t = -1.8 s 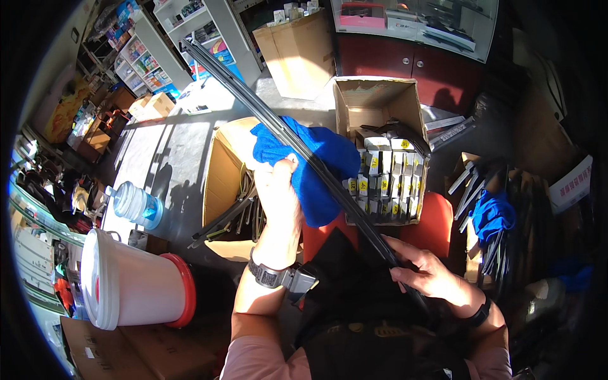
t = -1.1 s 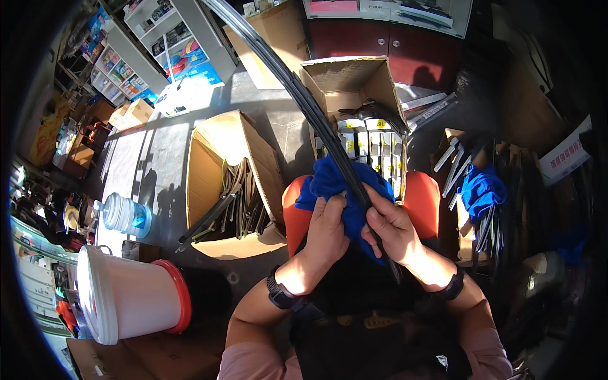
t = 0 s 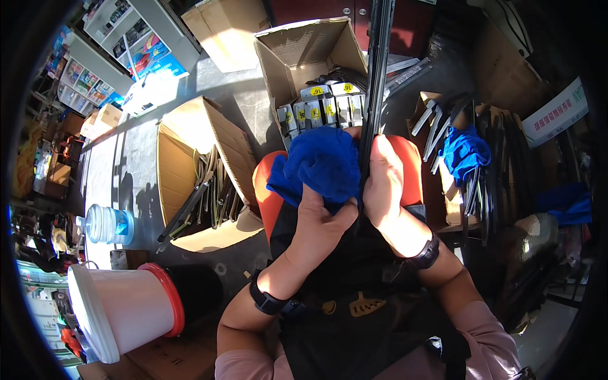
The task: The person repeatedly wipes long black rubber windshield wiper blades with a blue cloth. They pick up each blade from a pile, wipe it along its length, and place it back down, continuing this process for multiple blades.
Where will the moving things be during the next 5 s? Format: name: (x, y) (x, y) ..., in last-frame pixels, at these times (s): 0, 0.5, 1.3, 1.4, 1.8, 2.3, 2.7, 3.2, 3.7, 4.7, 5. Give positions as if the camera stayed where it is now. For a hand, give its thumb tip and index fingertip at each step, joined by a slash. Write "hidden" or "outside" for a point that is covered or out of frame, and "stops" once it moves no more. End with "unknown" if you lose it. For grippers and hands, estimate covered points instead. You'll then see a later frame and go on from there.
blue cloth: (321, 166) (342, 203) (299, 159) (311, 162) (285, 140) (266, 134) (265, 145) (270, 149) (286, 147) (242, 153) (243, 154)
black wiper blade: (379, 43) (417, 43) (354, 17) (308, 29) (268, 69) (257, 78) (236, 96) (234, 105) (243, 105) (256, 116) (269, 134)
left hand: (353, 202)/(333, 155) (362, 235)/(364, 204) (300, 176)/(303, 141) (323, 185)/(326, 156) (307, 144)/(298, 126) (287, 134)/(283, 113) (276, 133)/(282, 128) (274, 144)/(278, 137) (272, 140)/(283, 129) (206, 138)/(212, 118) (228, 137)/(224, 119)
right hand: (378, 137)/(346, 133) (414, 104)/(385, 109) (374, 146)/(356, 132) (366, 153)/(348, 133) (342, 178)/(324, 155) (332, 187)/(321, 156) (330, 189)/(323, 157) (327, 192)/(320, 162) (327, 197)/(320, 165) (348, 197)/(329, 172) (352, 207)/(339, 177)

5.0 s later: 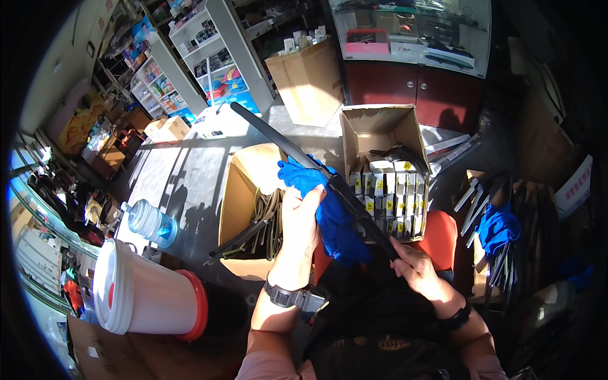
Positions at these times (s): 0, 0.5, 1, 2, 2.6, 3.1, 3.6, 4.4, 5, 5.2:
blue cloth: (325, 204) (326, 205) (327, 212) (341, 211) (341, 219) (329, 206) (329, 201) (330, 210) (318, 210) (329, 212)
black wiper blade: (342, 193) (340, 198) (338, 193) (334, 197) (354, 188) (353, 184) (363, 190) (362, 201) (346, 187) (337, 187)
left hand: (317, 189)/(316, 174) (318, 181)/(318, 167) (308, 207)/(314, 177) (308, 184)/(328, 174) (311, 190)/(325, 185) (334, 203)/(336, 191) (349, 203)/(353, 188) (349, 218)/(352, 210) (297, 196)/(302, 187) (313, 193)/(317, 191)
right hand: (395, 263)/(390, 238) (394, 273)/(392, 246) (401, 271)/(388, 248) (405, 259)/(381, 252) (408, 252)/(390, 236) (408, 255)/(389, 238) (402, 259)/(390, 238) (404, 257)/(389, 240) (414, 253)/(391, 243) (410, 257)/(383, 248)

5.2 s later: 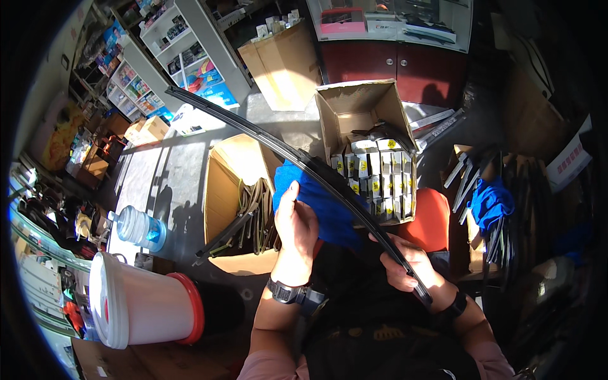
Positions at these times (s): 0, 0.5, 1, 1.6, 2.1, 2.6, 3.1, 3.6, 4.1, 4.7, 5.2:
blue cloth: (312, 199) (317, 202) (310, 194) (311, 194) (325, 211) (317, 224) (331, 239) (342, 235) (358, 252) (375, 288) (354, 271)
black wiper blade: (318, 173) (333, 173) (332, 169) (344, 183) (348, 184) (338, 187) (336, 185) (352, 188) (362, 194) (367, 141) (500, 123)
left hand: (293, 181)/(297, 178) (304, 183)/(309, 170) (302, 186)/(308, 171) (322, 202)/(331, 195) (344, 220)/(356, 213) (335, 232)/(338, 218) (351, 245)/(360, 235) (357, 239)/(370, 237) (371, 271)/(393, 257) (380, 298)/(402, 287) (365, 292)/(382, 264)
right hand: (402, 241)/(373, 234) (394, 243)/(379, 227) (403, 237)/(371, 238) (403, 234)/(372, 236) (395, 227)/(366, 231) (388, 232)/(364, 240) (387, 230)/(364, 240) (391, 226)/(380, 249) (385, 215)/(373, 232) (402, 211)/(387, 202) (555, 214)/(547, 177)

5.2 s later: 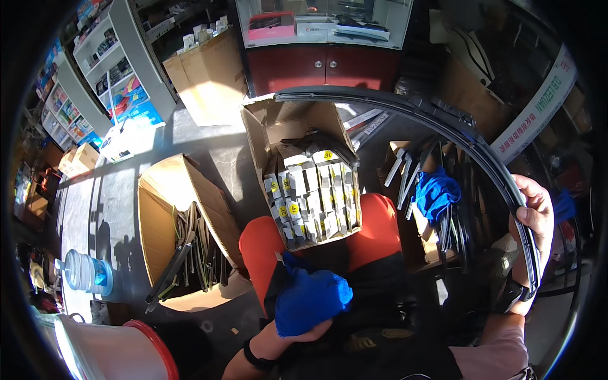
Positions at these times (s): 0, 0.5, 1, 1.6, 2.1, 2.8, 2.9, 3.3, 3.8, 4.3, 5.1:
blue cloth: (312, 298) (306, 284) (317, 272) (304, 245) (303, 248) (378, 232) (383, 233) (295, 229) (225, 225) (228, 227) (267, 205)
black wiper blade: (451, 125) (362, 128) hidden hidden hidden hidden hidden hidden hidden hidden hidden
black wiper blade: hidden hidden hidden (463, 228) (469, 214) (384, 157) (363, 155) (303, 220) (311, 288) (352, 252) (334, 212)
left hand: (328, 315)/(340, 287) (323, 299)/(330, 279) (325, 263)/(323, 246) (300, 240)/(282, 224) (285, 247)/(256, 232) (375, 258)/(379, 230) (396, 258)/(397, 229) (280, 202)/(299, 199) (196, 186)/(211, 188) (174, 201)/(194, 190) (241, 180)/(264, 174)
right hand: (518, 209)/(505, 174) (355, 128)/(356, 118) (317, 138)/(311, 133) (462, 231)/(467, 228) (471, 223)/(471, 225) (412, 239)/(418, 232) (399, 246)/(406, 236) (375, 282)/(381, 269) (402, 306)/(407, 291) (417, 288)/(399, 299) (392, 267)/(380, 291)

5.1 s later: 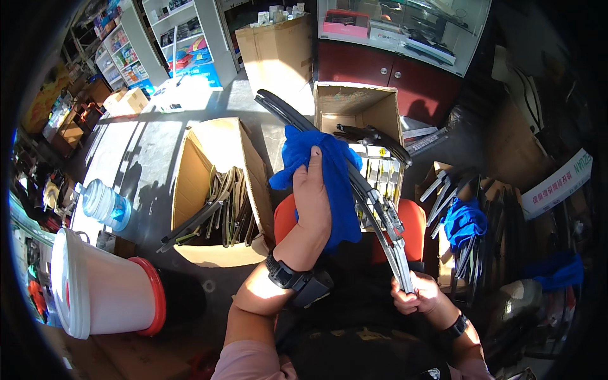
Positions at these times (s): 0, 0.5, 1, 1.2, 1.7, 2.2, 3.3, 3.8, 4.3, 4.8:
blue cloth: (321, 176) (326, 182) (363, 207) (370, 219) (373, 256) (373, 274) (415, 224) (241, 257) (267, 234) (269, 231)
black wiper blade: (375, 204) (351, 177) (360, 118) (393, 103) (456, 106) (478, 143) (481, 156) (510, 159) (383, 178) (355, 138)
left hand: (305, 146)/(325, 148) (314, 146)/(329, 146) (382, 206)/(386, 211) (391, 228)/(396, 222) (391, 277)/(394, 264) (383, 284)/(383, 282) (434, 246)/(438, 239) (187, 268)/(178, 220) (249, 228)/(254, 205) (257, 261)/(258, 203)
right hand: (413, 270)/(395, 290) (386, 262)/(377, 267) (390, 227)/(379, 227) (403, 217)/(390, 214) (436, 202)/(420, 190) (488, 172)/(460, 152) (479, 168)/(474, 172) (535, 169)/(501, 154) (402, 172)/(378, 178) (329, 192)/(331, 183)

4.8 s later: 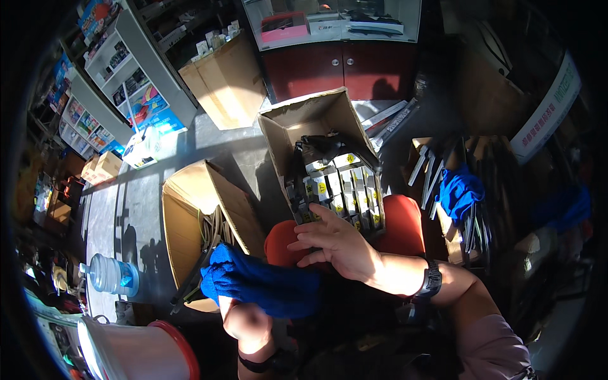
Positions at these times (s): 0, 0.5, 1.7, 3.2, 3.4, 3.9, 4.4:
blue cloth: (257, 283) (273, 262) (349, 247) (280, 282) (277, 280) (274, 287) (231, 262)
black wiper blade: hidden hidden (514, 186) (312, 269) (322, 271) (320, 272) (329, 285)
left hand: (255, 313)/(237, 261) (298, 248)/(298, 205) (336, 197)/(342, 177) (330, 274)/(316, 250) (314, 265)/(300, 248) (302, 261)/(302, 246) (228, 240)/(224, 232)
right hand: (304, 227)/(307, 209) (391, 235)/(382, 232) (504, 224)/(501, 227) (373, 287)/(355, 267) (383, 284)/(357, 271) (388, 280)/(358, 271) (406, 293)/(381, 287)

